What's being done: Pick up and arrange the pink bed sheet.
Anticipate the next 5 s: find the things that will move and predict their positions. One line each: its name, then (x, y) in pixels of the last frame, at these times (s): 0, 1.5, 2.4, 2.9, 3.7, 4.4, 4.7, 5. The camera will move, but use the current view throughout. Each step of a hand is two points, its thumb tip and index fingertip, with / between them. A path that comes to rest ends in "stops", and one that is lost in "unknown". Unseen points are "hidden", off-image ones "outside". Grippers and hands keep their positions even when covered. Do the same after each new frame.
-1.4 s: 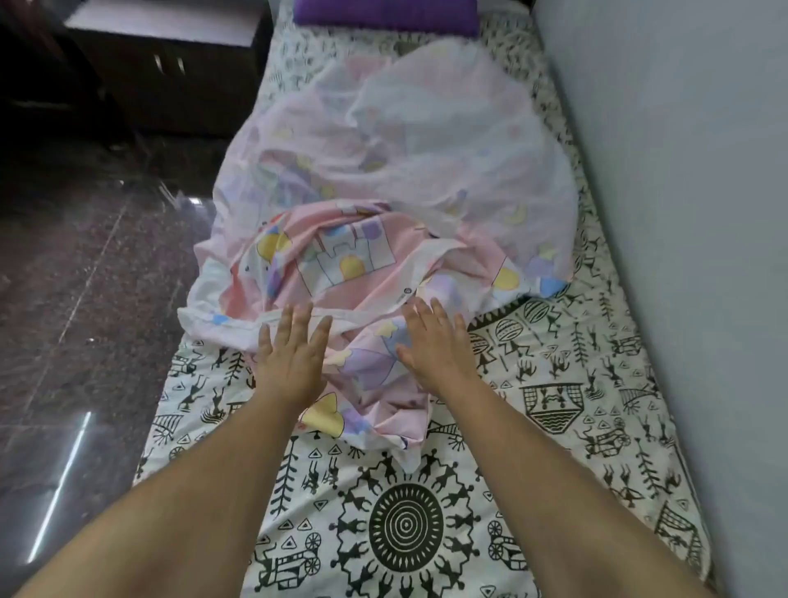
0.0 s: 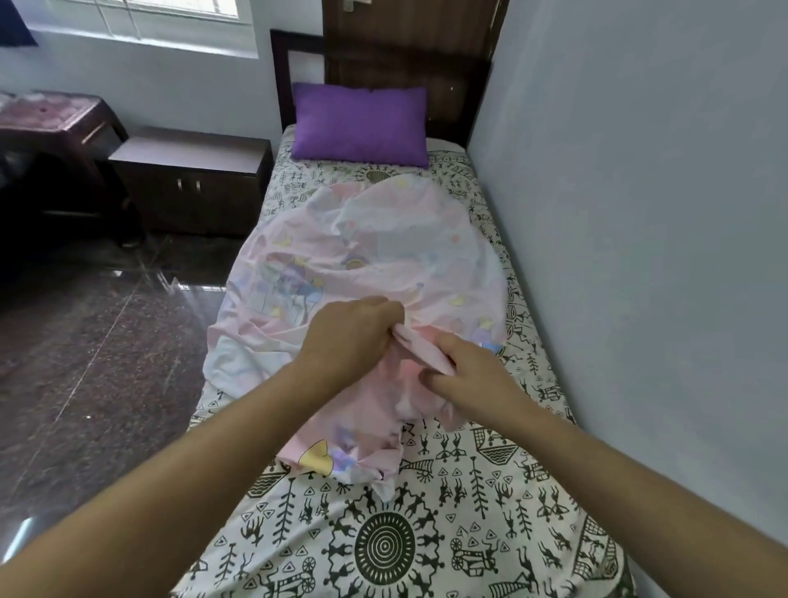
pink patterned bed sheet: (363, 284) (423, 308) (399, 328) (397, 329) (398, 333) (390, 334) (398, 349) (398, 348)
left hand: (391, 323)/(389, 326) (428, 190)/(423, 170) (433, 180)/(411, 166) (403, 173)/(420, 148) (352, 197)/(381, 172) (420, 176)/(426, 176) (457, 229)/(458, 220) (437, 209)/(431, 198)
right hand: (422, 369)/(425, 355) (544, 113)/(548, 157) (552, 174)/(547, 201) (533, 215)/(542, 219) (473, 228)/(485, 210) (451, 208)/(503, 224) (443, 213)/(474, 210) (466, 197)/(489, 198)

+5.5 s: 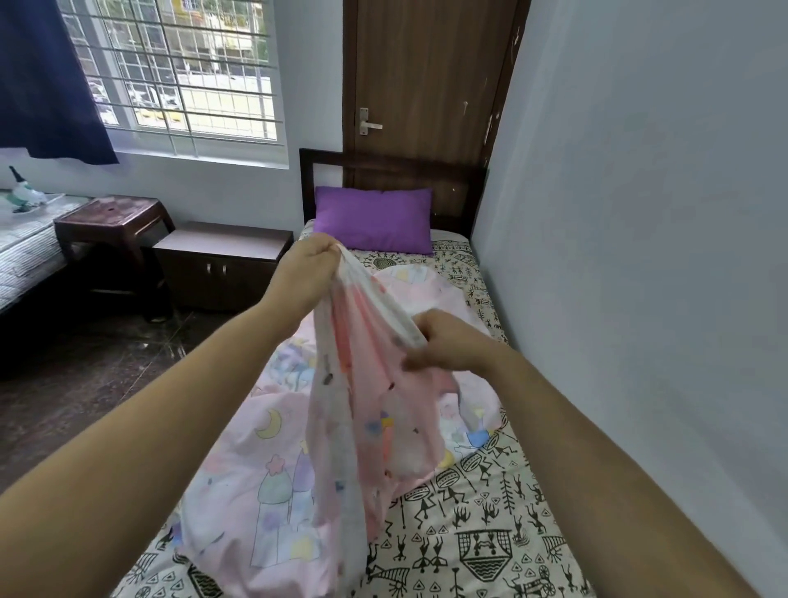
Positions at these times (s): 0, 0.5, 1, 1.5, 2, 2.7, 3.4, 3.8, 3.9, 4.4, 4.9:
pink patterned bed sheet: (345, 425) (334, 439) (291, 466) (288, 470) (284, 491) (263, 455) (259, 479) (256, 456) (256, 442) (244, 490) (261, 485)
left hand: (331, 248)/(347, 260) (314, 250)/(336, 252) (312, 318)/(315, 311) (293, 368)/(293, 304) (318, 355)/(333, 352) (207, 238)/(215, 274) (328, 419)/(322, 400) (242, 273)/(240, 318) (165, 207)/(167, 259) (312, 415)/(340, 381) (337, 418)/(390, 345)
right hand: (409, 365)/(417, 357) (398, 367)/(404, 331) (341, 422)/(343, 423) (372, 341)/(364, 328) (310, 363)/(312, 352) (325, 429)/(332, 426) (304, 410)/(321, 419) (420, 447)/(422, 468) (439, 439)/(437, 462) (343, 387)/(333, 392) (389, 408)/(380, 420)

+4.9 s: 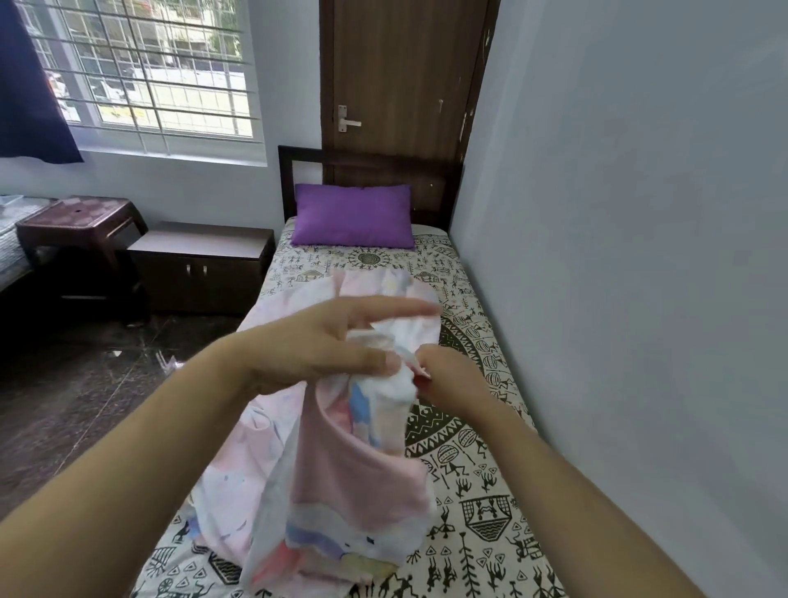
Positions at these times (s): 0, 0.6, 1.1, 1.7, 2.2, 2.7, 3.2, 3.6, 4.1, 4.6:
pink patterned bed sheet: (320, 444) (383, 421) (443, 417) (430, 397) (434, 404) (407, 408) (426, 417) (434, 413) (468, 395) (473, 378)
left hand: (405, 369)/(441, 309) (402, 290)/(419, 258) (486, 332)/(502, 330) (422, 334)/(405, 335) (485, 282)/(467, 290) (406, 307)/(399, 315) (441, 326)/(426, 328) (369, 326)/(363, 328) (486, 228)/(477, 238) (481, 263)/(433, 263)
right hand: (413, 379)/(407, 389) (485, 304)/(479, 287) (539, 310)/(512, 299) (619, 257)/(593, 251) (457, 308)/(440, 294) (511, 235)/(505, 235) (476, 304)/(456, 301) (526, 267)/(514, 258) (501, 283)/(497, 277) (544, 241)/(561, 262)

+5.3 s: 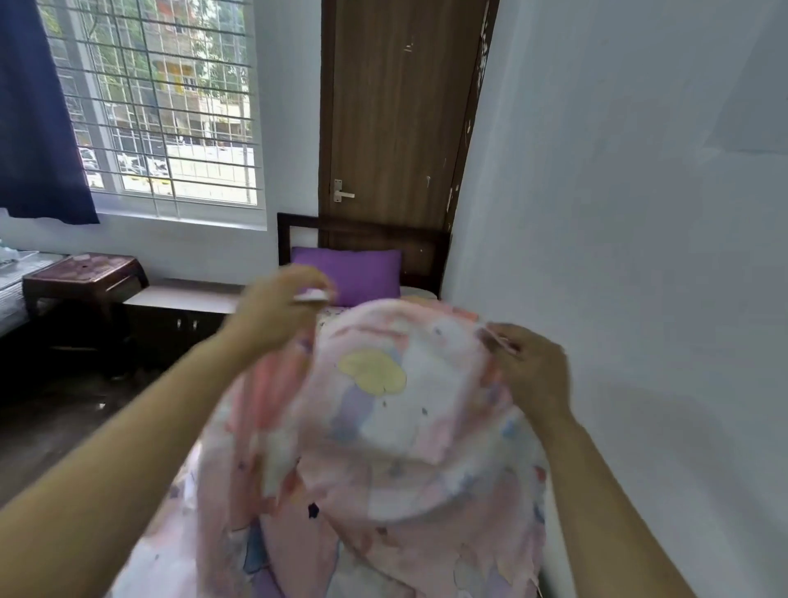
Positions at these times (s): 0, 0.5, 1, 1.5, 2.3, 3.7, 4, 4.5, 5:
pink patterned bed sheet: (357, 456) (354, 487) (352, 474) (322, 480) (329, 469) (356, 471) (357, 486) (377, 497) (377, 504)
left hand: (339, 305)/(345, 305) (403, 364)/(377, 371) (318, 376)/(302, 371) (347, 313)/(322, 326) (353, 332)/(337, 332) (418, 316)/(406, 306) (419, 368)/(413, 362) (438, 410)/(429, 371) (410, 400)/(427, 380)
right hand: (473, 335)/(468, 336) (435, 351)/(420, 343) (514, 310)/(505, 308) (445, 397)/(457, 387) (431, 342)/(431, 343) (413, 322)/(402, 316) (428, 312)/(420, 333) (504, 295)/(488, 307) (507, 306)/(498, 325)

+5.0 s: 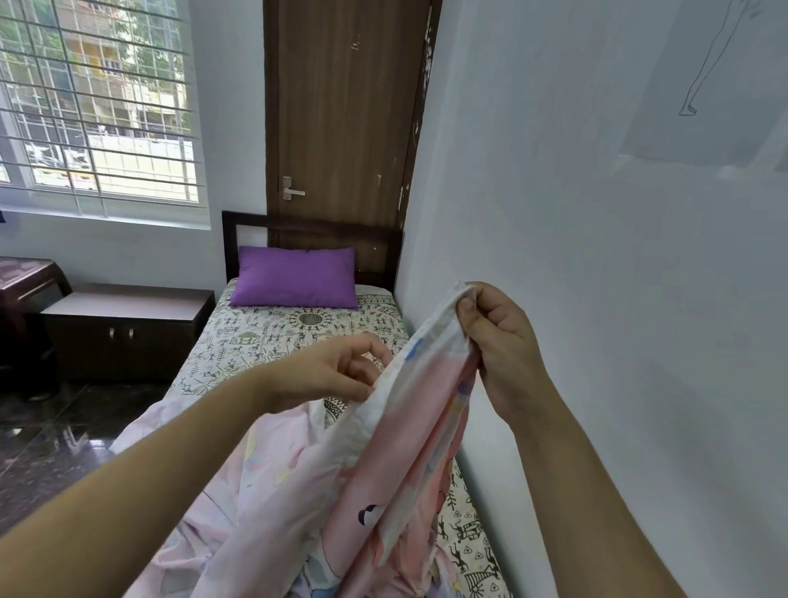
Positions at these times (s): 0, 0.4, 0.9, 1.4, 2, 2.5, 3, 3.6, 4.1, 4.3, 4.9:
pink patterned bed sheet: (345, 487) (344, 459) (352, 467) (354, 464) (331, 411) (322, 430) (302, 455) (368, 413) (276, 426) (267, 443) (278, 458)
left hand: (372, 389)/(387, 368) (364, 346)/(365, 357) (374, 366)/(361, 382) (366, 405)/(338, 408) (243, 288)/(243, 287) (292, 288)/(290, 296) (304, 325)/(287, 324) (291, 376)/(293, 368) (319, 224)/(328, 246) (333, 248)/(348, 269) (302, 291)/(300, 274)
right hand: (458, 296)/(450, 312) (468, 286)/(454, 294) (478, 288)/(465, 293) (488, 269)/(486, 288) (530, 243)/(519, 254) (421, 264)/(412, 274) (353, 293)/(370, 297) (495, 213)/(506, 220) (348, 274)/(352, 239) (309, 295)/(314, 293) (341, 251)/(327, 256)

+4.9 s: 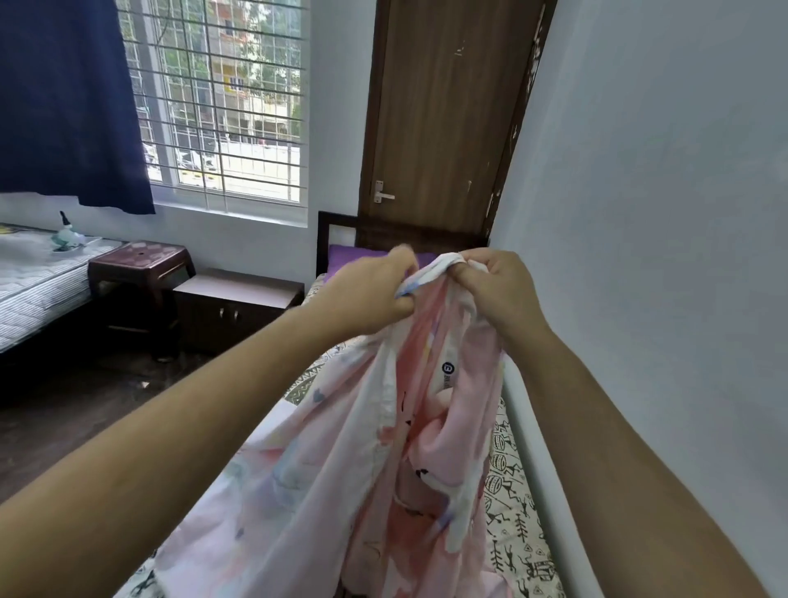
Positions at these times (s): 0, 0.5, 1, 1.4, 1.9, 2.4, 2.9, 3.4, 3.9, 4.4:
pink patterned bed sheet: (376, 456) (390, 456) (405, 454) (415, 433) (401, 419) (374, 389) (376, 395) (421, 403) (412, 412) (417, 420)
left hand: (411, 296)/(410, 279) (389, 351)/(399, 327) (331, 321)/(335, 319) (447, 290)/(480, 270) (402, 306)/(397, 317) (281, 304)/(266, 290) (403, 364)/(406, 332) (412, 305)/(410, 306) (415, 327)/(404, 327) (457, 348)/(442, 348)
right hand: (452, 260)/(437, 264) (492, 240)/(478, 254) (545, 210)/(547, 237) (513, 220)/(498, 225) (513, 221)/(496, 225) (495, 250)/(487, 268) (495, 228)/(493, 247) (485, 237)/(482, 258) (480, 236)/(470, 242) (483, 236)/(475, 243)

